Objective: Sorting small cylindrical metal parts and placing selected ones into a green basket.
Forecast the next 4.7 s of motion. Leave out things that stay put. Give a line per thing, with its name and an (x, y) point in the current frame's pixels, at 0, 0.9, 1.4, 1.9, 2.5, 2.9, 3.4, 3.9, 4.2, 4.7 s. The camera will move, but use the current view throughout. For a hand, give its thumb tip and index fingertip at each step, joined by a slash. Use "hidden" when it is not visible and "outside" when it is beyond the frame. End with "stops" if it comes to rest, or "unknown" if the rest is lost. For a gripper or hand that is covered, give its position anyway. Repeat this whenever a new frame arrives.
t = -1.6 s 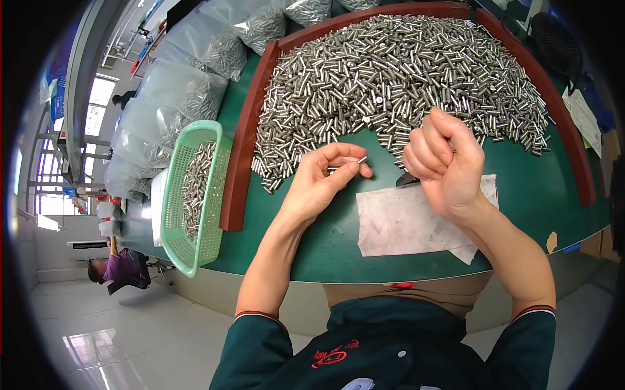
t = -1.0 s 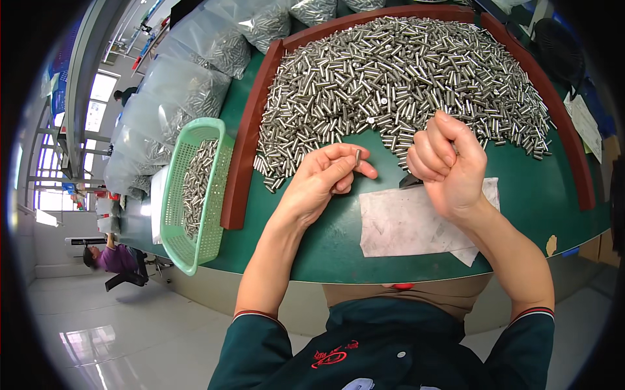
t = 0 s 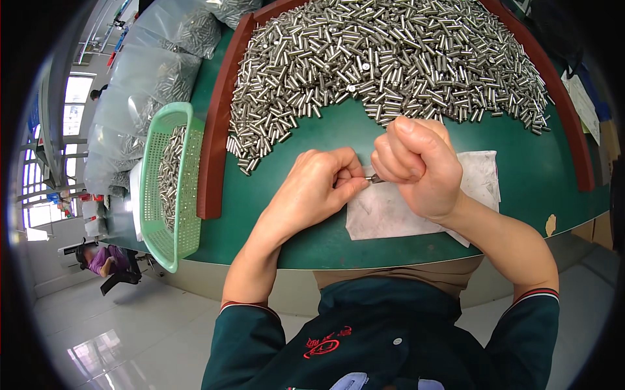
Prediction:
dark metal scraper blade: (377, 178) (382, 166) (391, 154) (391, 161) (380, 172) (376, 174) (380, 178) (383, 182) (397, 153) (397, 152)
small metal cylinder: (367, 178) (365, 168) (331, 134) hidden hidden hidden hidden hidden hidden hidden
small metal cylinder: hidden hidden hidden (315, 115) (368, 174) (368, 175) (367, 168) (366, 162) (365, 158) (325, 128)
handful of metal cylinders: hidden (328, 165) (316, 150) hidden hidden hidden hidden hidden (327, 159) (315, 147)
left hand: (359, 184)/(347, 182) (356, 174)/(347, 173) (319, 120)/(335, 126) (310, 120)/(309, 110) (357, 180)/(350, 176) stops
right hand: (398, 119)/(421, 168) (420, 105)/(437, 157) (438, 81)/(451, 133) (434, 84)/(450, 137) (407, 115)/(427, 165) (405, 118)/(425, 167) (386, 151)/(391, 182) (385, 126)/(406, 168) (441, 80)/(455, 134) (444, 75)/(458, 128)

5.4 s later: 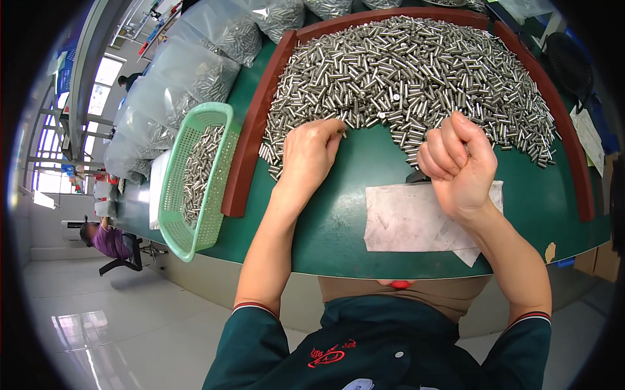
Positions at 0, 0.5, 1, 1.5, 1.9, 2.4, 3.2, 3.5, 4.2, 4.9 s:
dark metal scraper blade: (416, 177) (409, 188) (403, 190) (397, 191) (404, 188) (408, 185) (408, 186) (408, 186) (402, 191) (395, 197)
small metal cylinder: (343, 135) (385, 194) (385, 195) (386, 192) hidden hidden hidden hidden hidden hidden
small metal cylinder: hidden hidden hidden hidden hidden hidden (355, 136) (353, 136) (387, 201) (387, 201)
handful of metal cylinders: hidden hidden hidden hidden (333, 148) hidden hidden hidden (361, 197) hidden
left hand: (335, 134)/(337, 128) (373, 197)/(368, 195) (370, 199)/(367, 197) (369, 195)/(367, 193) (328, 129)/(342, 136) (345, 136)/(338, 135) (347, 135)/(358, 138) (346, 136)/(360, 139) (380, 205)/(371, 200) (380, 206)/(372, 202)
right hand: (454, 114)/(464, 160) (440, 132)/(452, 179) unknown

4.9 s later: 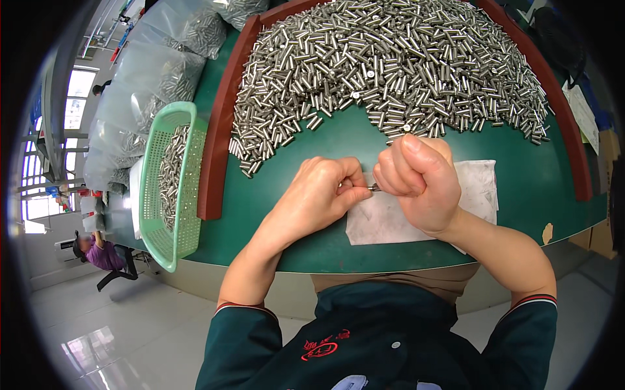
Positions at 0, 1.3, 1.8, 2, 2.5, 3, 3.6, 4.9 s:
dark metal scraper blade: (376, 187) (391, 174) (395, 173) (395, 173) (395, 170) (397, 168) (390, 182) (397, 185)
left hand: (362, 194)/(353, 190) (154, 136)/(150, 130) (314, 131)/(312, 127) (311, 133)/(305, 133) (316, 133)/(311, 125) (312, 147)/(313, 144) (359, 189)/(359, 183) (361, 186)/(356, 185)
right hand: (404, 135)/(421, 186) (438, 95)/(453, 144) (440, 94)/(454, 146) (441, 93)/(455, 145) (440, 92)/(457, 145) (440, 92)/(457, 145) (418, 116)/(438, 169) (407, 121)/(425, 170)

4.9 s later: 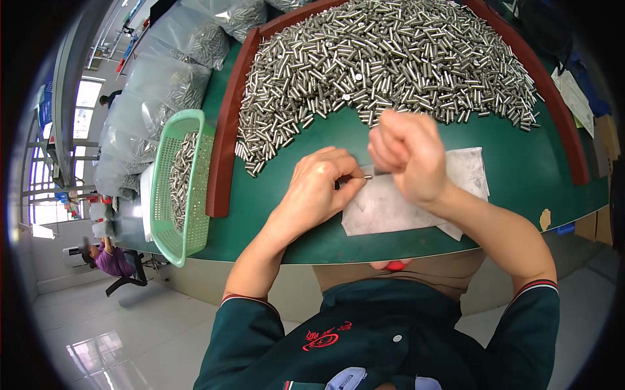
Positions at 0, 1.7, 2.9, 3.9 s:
dark metal scraper blade: (381, 171) (383, 160) stops
left hand: (354, 178)/(350, 177) (304, 121)/(301, 118) (311, 116)/(328, 114) (302, 117)/(321, 120)
right hand: (385, 113)/(407, 156) (406, 95)/(427, 142) stops

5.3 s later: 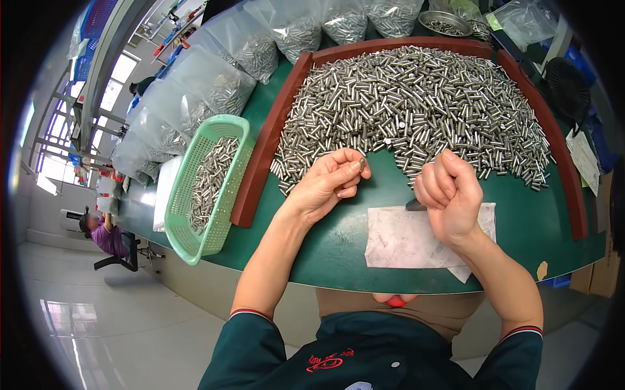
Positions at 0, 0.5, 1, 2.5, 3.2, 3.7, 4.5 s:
small metal cylinder: hidden hidden hidden (360, 161) (388, 219) stops
left hand: (358, 163)/(361, 163) (354, 160)/(363, 159) (326, 144)/(327, 162) (354, 161)/(361, 160) (383, 216)/(375, 211) (379, 220)/(372, 215) (378, 218)/(371, 216)

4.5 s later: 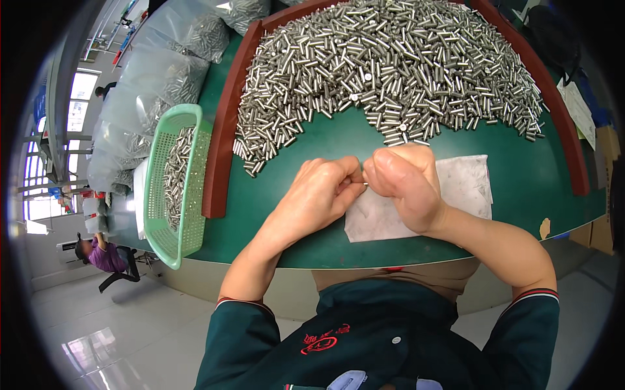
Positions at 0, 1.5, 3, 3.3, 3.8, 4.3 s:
small metal cylinder: hidden hidden (368, 184) (367, 184) (348, 159) (327, 133)
left hand: (356, 187)/(348, 185) (280, 108)/(296, 114) (358, 190)/(349, 184) (359, 190)/(349, 185) (361, 187)/(351, 182) (320, 129)/(334, 128)
right hand: (379, 158)/(378, 189) (431, 95)/(445, 141) (398, 127)/(419, 174) (396, 131)/(417, 176) (373, 159)/(370, 189) (393, 136)/(417, 174)

